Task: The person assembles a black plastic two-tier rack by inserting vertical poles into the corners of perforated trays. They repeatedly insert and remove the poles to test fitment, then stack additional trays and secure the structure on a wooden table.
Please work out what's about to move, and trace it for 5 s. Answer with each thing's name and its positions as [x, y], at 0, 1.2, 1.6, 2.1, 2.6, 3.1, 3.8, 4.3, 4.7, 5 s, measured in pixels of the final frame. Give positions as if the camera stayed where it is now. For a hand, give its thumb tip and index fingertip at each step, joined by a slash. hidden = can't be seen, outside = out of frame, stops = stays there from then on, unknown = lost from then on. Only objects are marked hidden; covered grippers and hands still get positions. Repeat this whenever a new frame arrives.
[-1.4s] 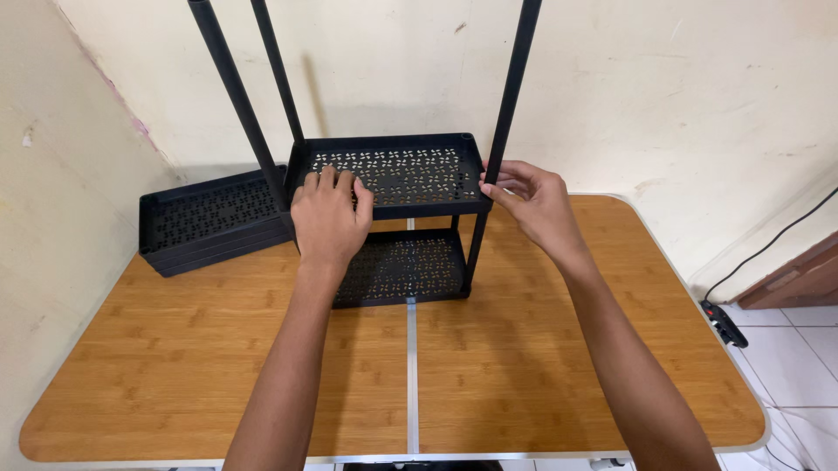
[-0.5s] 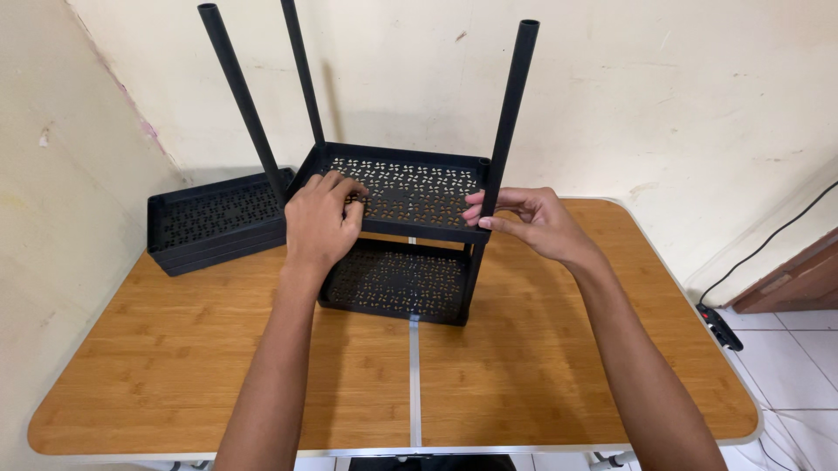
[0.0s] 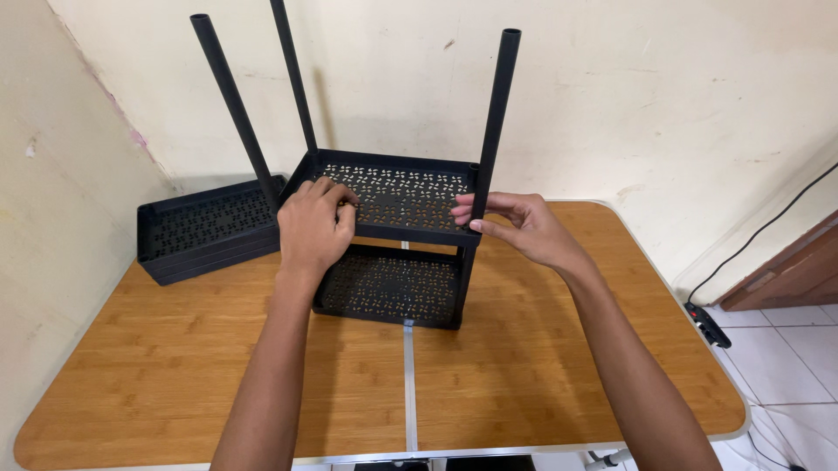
black two-tier plastic rack: [389, 237] [381, 222] stops
black plastic pole: [494, 127] [490, 102] [489, 96] stops
right hand: [471, 226]/[459, 199] [464, 199]/[477, 185] [468, 197]/[476, 187] [463, 188]/[479, 187] [462, 194]/[477, 180] [465, 194]/[473, 182] [459, 196]/[475, 186] [460, 195]/[468, 187] [461, 190]/[472, 183] [464, 190]/[463, 178]

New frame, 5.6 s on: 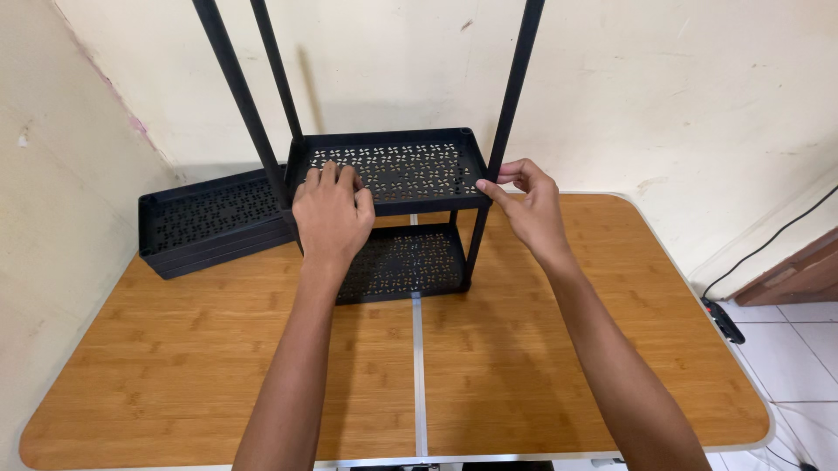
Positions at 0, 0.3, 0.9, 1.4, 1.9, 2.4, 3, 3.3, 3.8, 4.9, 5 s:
black two-tier plastic rack: [394, 211] [395, 209] [395, 211] [379, 216] [383, 214] [391, 207] [428, 205] [421, 213] stops
black plastic pole: [515, 80] [518, 80] [523, 78] [461, 78] [225, 135] [250, 145] [304, 146] [239, 145] [170, 239] [184, 218] [187, 218]
left hand: [356, 192]/[351, 191] [357, 190]/[352, 190] [356, 193]/[351, 192] [357, 182]/[357, 173] [295, 193]/[304, 183] [284, 196]/[292, 188] [334, 197]/[342, 209] [269, 201]/[281, 204] [167, 265]/[166, 252] [185, 227]/[187, 217] [188, 229]/[191, 220]
right hand: [477, 184]/[492, 180] [478, 185]/[486, 166] [487, 180]/[491, 175] [437, 187]/[435, 163] [309, 240]/[305, 207] [372, 211]/[346, 194] [418, 217]/[392, 197] [340, 224]/[323, 198] [231, 268]/[191, 226] [228, 248]/[234, 212] [229, 249]/[236, 214]

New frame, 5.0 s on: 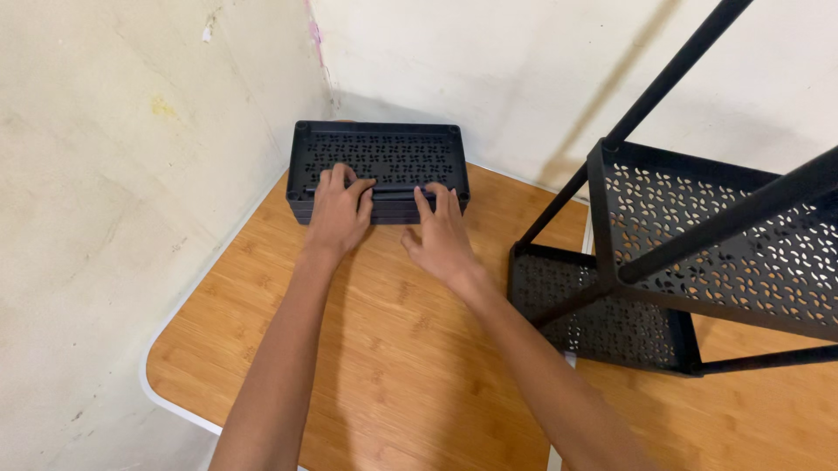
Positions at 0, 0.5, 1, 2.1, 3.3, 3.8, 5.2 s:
black two-tier plastic rack: [700, 293] [700, 293] [700, 293] [700, 272] [701, 268] [674, 270] [636, 252]
black plastic pole: [382, 190] [386, 195] [398, 160] stops
black plastic pole: [746, 212] [746, 212] [746, 212] outside [818, 95] [740, 77] [642, 82]
left hand: [367, 195]/[371, 183] [374, 199]/[368, 199] [368, 206]/[366, 198] [725, 248]/[750, 197] [704, 231]/[719, 186] [647, 217]/[666, 164] [587, 217]/[603, 168]
right hand: [404, 232]/[421, 190] [421, 237]/[422, 200] [421, 243]/[427, 193] [702, 233]/[699, 185] [679, 241]/[673, 193] [626, 295]/[623, 193] [581, 292]/[579, 200]

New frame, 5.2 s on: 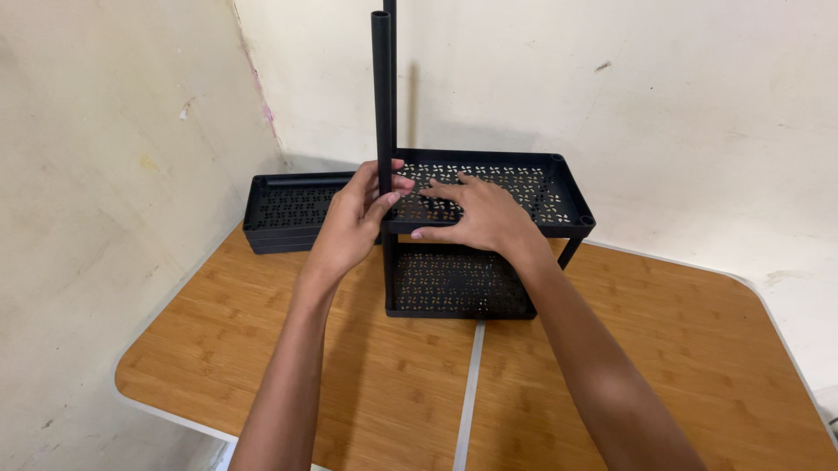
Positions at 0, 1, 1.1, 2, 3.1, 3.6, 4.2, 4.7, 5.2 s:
left hand: [394, 192]/[401, 164] [398, 191]/[398, 165] [395, 191]/[400, 163] [396, 187]/[396, 159] [404, 203]/[401, 163] [403, 203]/[399, 162] [401, 200]/[388, 175] [402, 199]/[382, 171] [406, 198]/[394, 162]
right hand: [414, 246]/[426, 196] [416, 248]/[429, 197] [416, 247]/[428, 198] [415, 234]/[428, 197] [443, 193]/[429, 197] [440, 212]/[431, 194] [436, 213]/[436, 196] [443, 250]/[445, 202] [455, 247]/[439, 199]

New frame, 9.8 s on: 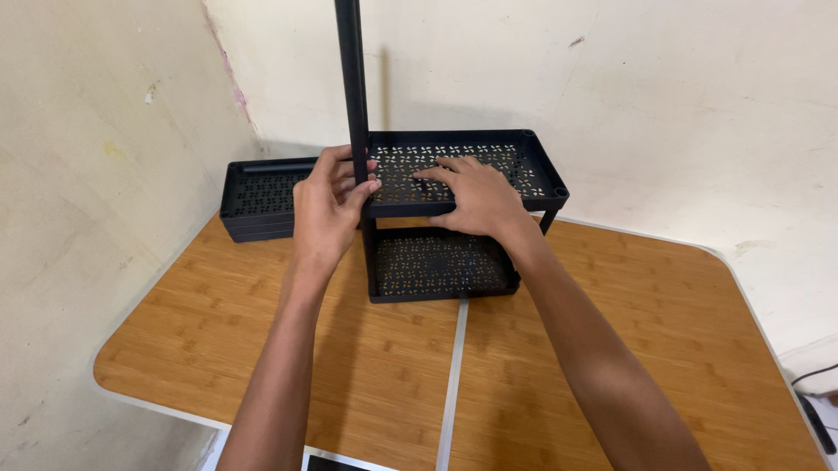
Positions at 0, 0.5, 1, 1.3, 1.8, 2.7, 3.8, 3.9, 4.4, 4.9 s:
black plastic pole: [354, 92] [356, 92] [358, 91] [353, 92] [356, 92] [347, 92] [352, 93] [349, 93] [342, 101] [335, 100]
left hand: [375, 182]/[362, 150] [380, 188]/[368, 134] [389, 188]/[376, 143] [379, 186]/[368, 160] [382, 180]/[373, 164] [378, 177]/[371, 156] [370, 182]/[374, 146] [366, 182]/[368, 142] [364, 186]/[357, 146] [356, 189]/[351, 157]
right hand: [433, 228]/[419, 177] [433, 227]/[418, 175] [432, 228]/[418, 177] [433, 228]/[418, 177] [432, 229]/[418, 177] [431, 229]/[417, 177] [475, 190]/[488, 175] [476, 190]/[490, 175] [467, 180]/[474, 174] [463, 177]/[467, 166]

